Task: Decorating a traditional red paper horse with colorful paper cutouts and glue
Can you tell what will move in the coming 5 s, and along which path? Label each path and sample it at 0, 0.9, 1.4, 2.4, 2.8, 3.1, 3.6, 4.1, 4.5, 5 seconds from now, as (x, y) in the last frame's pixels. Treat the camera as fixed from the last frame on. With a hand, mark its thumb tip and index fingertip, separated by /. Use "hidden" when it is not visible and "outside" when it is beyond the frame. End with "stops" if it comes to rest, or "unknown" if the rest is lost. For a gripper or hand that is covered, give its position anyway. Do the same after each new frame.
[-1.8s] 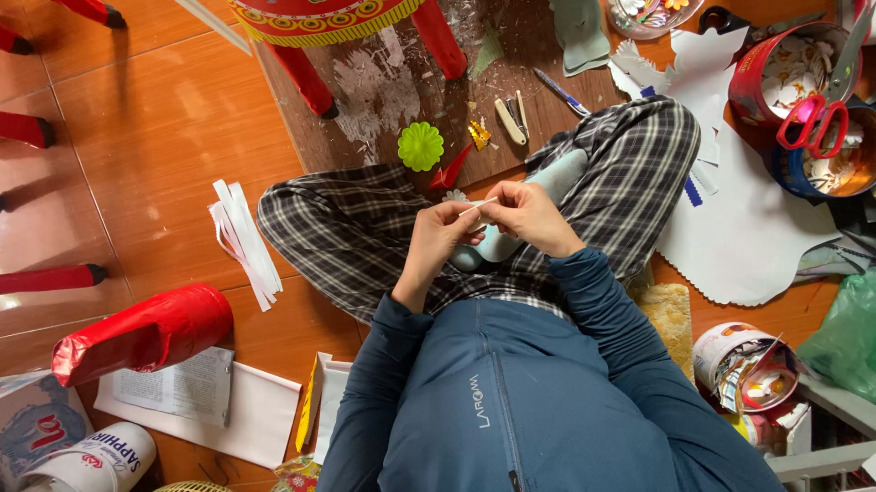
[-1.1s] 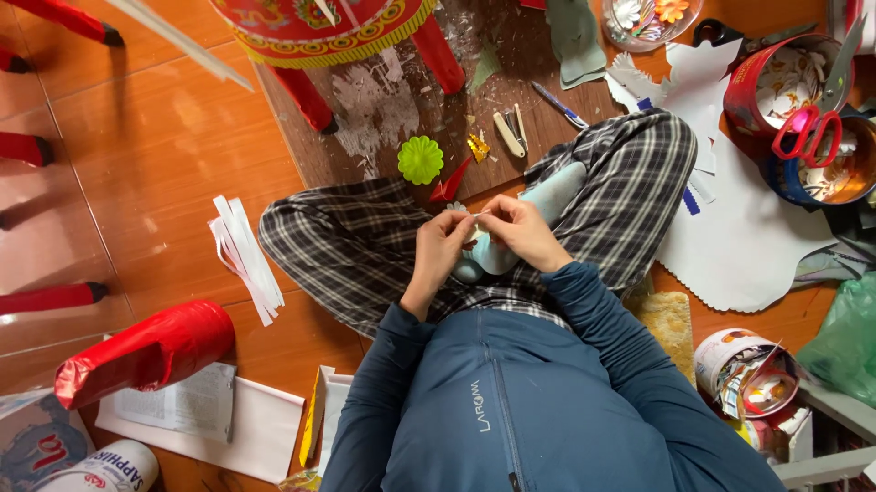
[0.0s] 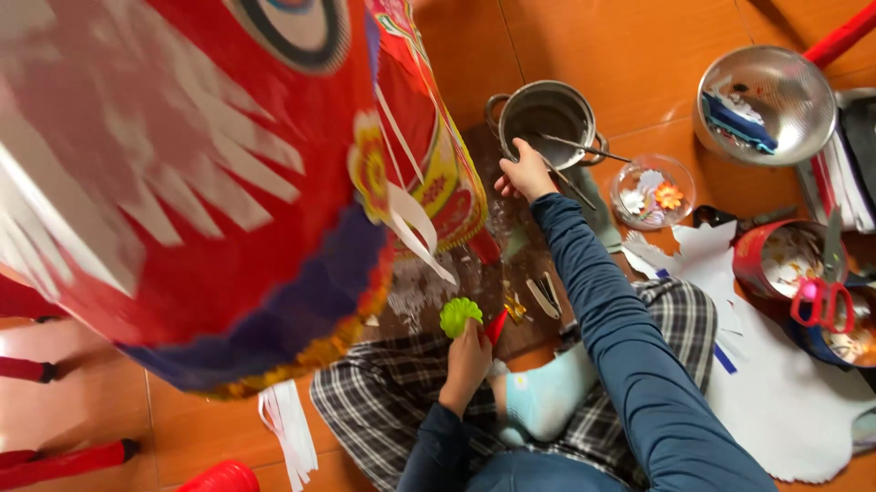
red paper horse ear: (495, 327) (478, 346) (490, 335) (473, 303) (482, 313) (483, 313) (502, 318) (503, 314) (507, 313) (505, 323)
small gold foil cutout: (513, 305) (513, 305) (513, 305) (522, 298) (490, 311) (492, 307) hidden hidden hidden hidden
left hand: (484, 336)/(481, 330) (486, 354)/(492, 351) (483, 349)/(488, 351) (481, 322)/(479, 309) (495, 328)/(477, 309) (489, 322)/(483, 311) (502, 328)/(501, 320) stops
right hand: (502, 162)/(517, 142) (509, 375)/(495, 375) (518, 349)/(516, 350) (534, 324)/(510, 303) (503, 340)/(487, 312) (503, 343)/(487, 315) (506, 322)/(513, 285) (512, 316)/(521, 281) (505, 324)/(523, 272) (516, 311)/(542, 256)

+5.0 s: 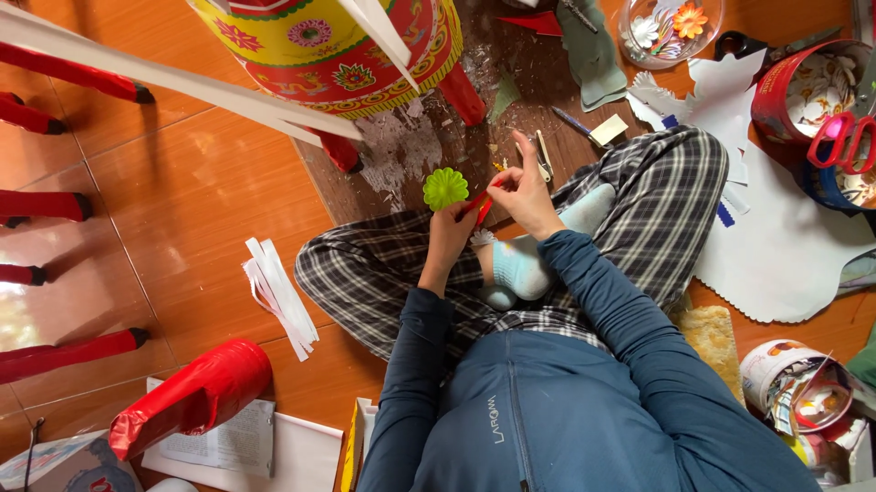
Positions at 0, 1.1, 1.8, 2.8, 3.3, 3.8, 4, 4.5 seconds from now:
red paper horse ear: (480, 206) (477, 220) (472, 223) (465, 223) (467, 218) stops
red paper horse ear: (535, 23) (535, 23) (524, 49) (538, 39) (484, 182) (456, 189) (456, 184) (464, 198)
left hand: (475, 210)/(477, 206) (472, 221)/(469, 213) (460, 212)/(462, 207) (454, 212)/(456, 205) (460, 199)/(447, 173) (452, 195)/(451, 184) (458, 197)/(459, 192) (457, 202)/(466, 200)
right hand: (487, 187)/(515, 121) (514, 60)/(514, 49) (518, 90)/(524, 83) (500, 87)/(504, 88) (455, 202)/(450, 197) (472, 16)/outside (458, 3)/outside (482, 14)/outside

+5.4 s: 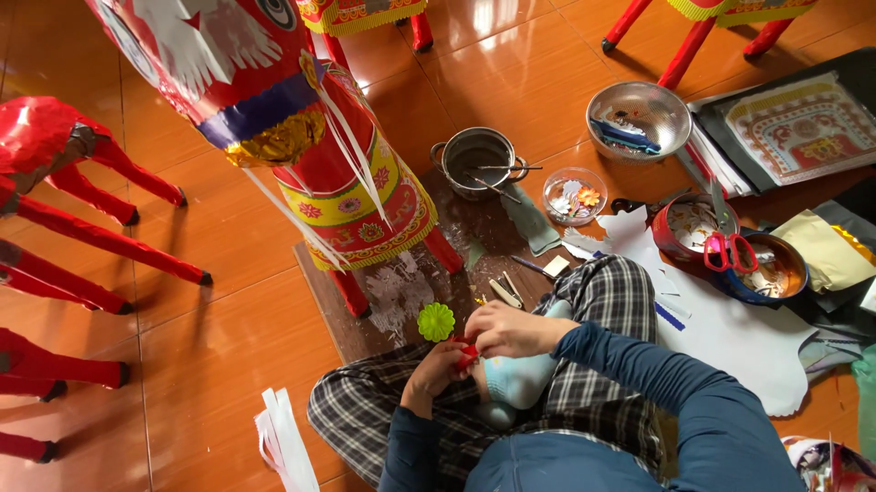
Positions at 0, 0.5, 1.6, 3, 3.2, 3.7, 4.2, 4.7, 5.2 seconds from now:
red paper horse ear: (468, 355) (471, 351) (453, 323) (460, 322) (461, 322) (474, 326) (485, 322) (482, 326) (480, 329)
left hand: (465, 356)/(470, 357) (463, 354)/(470, 356) (446, 332)/(456, 332) (458, 330)/(457, 327) (455, 331)/(455, 329) (460, 328)/(463, 337) (476, 332)/(476, 333) stops
right hand: (480, 356)/(483, 351) (485, 341)/(487, 337) (509, 318)/(496, 315) (474, 346)/(459, 325) (473, 346)/(459, 324) (491, 322)/(489, 299) (480, 321)/(488, 276) (484, 317)/(493, 273) (480, 324)/(489, 274)

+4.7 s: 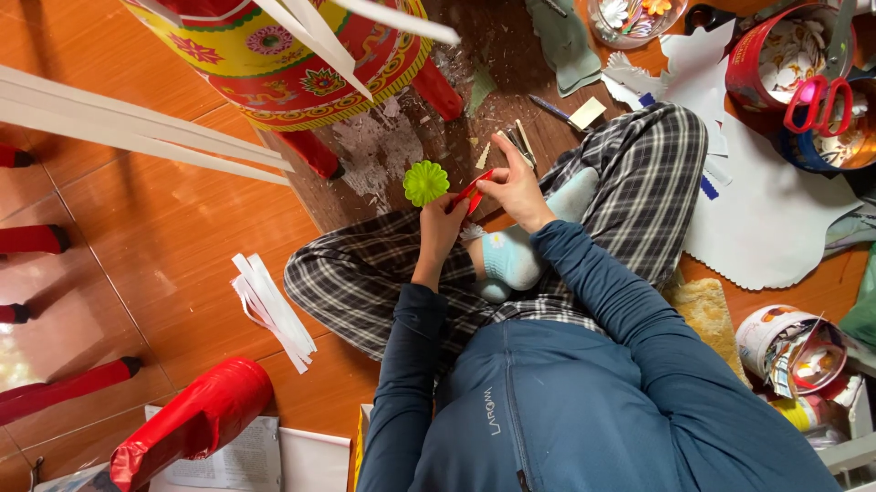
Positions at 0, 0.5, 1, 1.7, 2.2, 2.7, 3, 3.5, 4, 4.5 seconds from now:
red paper horse ear: (435, 221) (435, 221) (435, 221) (435, 221) (435, 221) (438, 233) (435, 232) (428, 217) (421, 199) (423, 184)
red paper horse ear: (472, 191) (470, 196) (469, 204) (467, 203) (457, 213) (387, 199) (407, 200) (416, 195) (417, 190) (422, 184)
thin glue brush: (516, 11) (516, 11) (516, 11) (516, 11) (516, 11) (516, 11) (516, 11) (516, 11) outside outside
small gold foil cutout: hidden hidden hidden hidden hidden (383, 189) (397, 190) (416, 190) (418, 185) (423, 181)
left hand: (465, 200)/(465, 198) (470, 201)/(468, 199) (465, 209)/(463, 207) (460, 214)/(461, 205) (451, 236)/(460, 234) (396, 216)/(405, 205) (419, 226)/(424, 225) (438, 227)/(433, 216) (435, 215)/(429, 218) (441, 211)/(435, 213)
right hand: (476, 184)/(493, 127) (471, 192)/(487, 128) (476, 191)/(494, 141) (475, 187)/(485, 144) (470, 193)/(479, 147) (462, 212)/(455, 201) (445, 213)/(443, 208) (427, 199)/(425, 202) (498, 10)/(501, 3) (521, 20)/(498, 1)

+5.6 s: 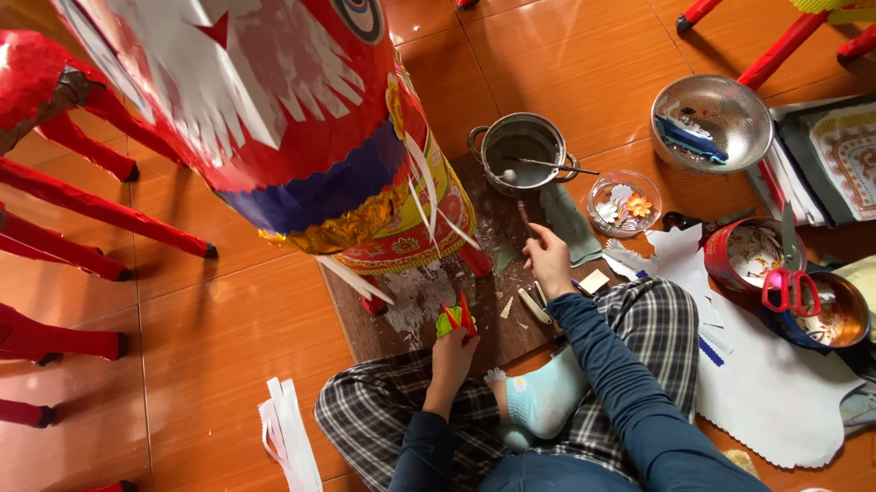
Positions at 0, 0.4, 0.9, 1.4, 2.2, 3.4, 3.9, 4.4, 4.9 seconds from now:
red paper horse ear: (465, 314) (463, 317) (477, 336) (479, 386) (481, 361) (487, 357) (474, 350) (471, 347) (461, 340)
red paper horse ear: (452, 320) (453, 310) (464, 320) (464, 326) (464, 336) (463, 337) (454, 335) (449, 331) (441, 330)
thin glue brush: (526, 221) (535, 228) (558, 348) (562, 387) (552, 368) (545, 354) (529, 365) (531, 355) (565, 226)
left hand: (476, 337)/(468, 339) (470, 331)/(468, 325) (483, 335)/(485, 333) (489, 367)/(495, 349) (470, 359)/(482, 355) (468, 361)/(483, 374) (470, 354)/(485, 351) (466, 359)/(475, 348) (454, 349)/(466, 342)
right hand: (531, 241)/(530, 224) (543, 243)/(533, 230) (599, 374)/(581, 355) (607, 399)/(587, 385) (595, 377)/(584, 370) (582, 372)/(573, 365) (567, 376)/(557, 372) (569, 367)/(558, 360) (583, 251)/(576, 235)

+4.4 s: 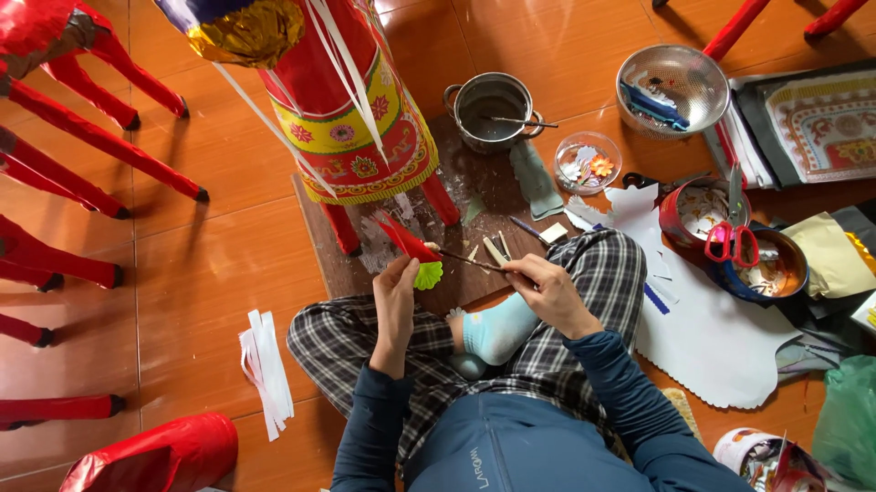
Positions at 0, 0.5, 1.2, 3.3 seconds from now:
thin glue brush: (474, 262) (515, 158) (492, 146) (492, 146)
left hand: (413, 263)/(424, 257) (406, 262)/(419, 259) (429, 258)/(432, 255) outside
right hand: (508, 275)/(498, 269) (532, 182)/(527, 169) (438, 229)/(444, 235) outside

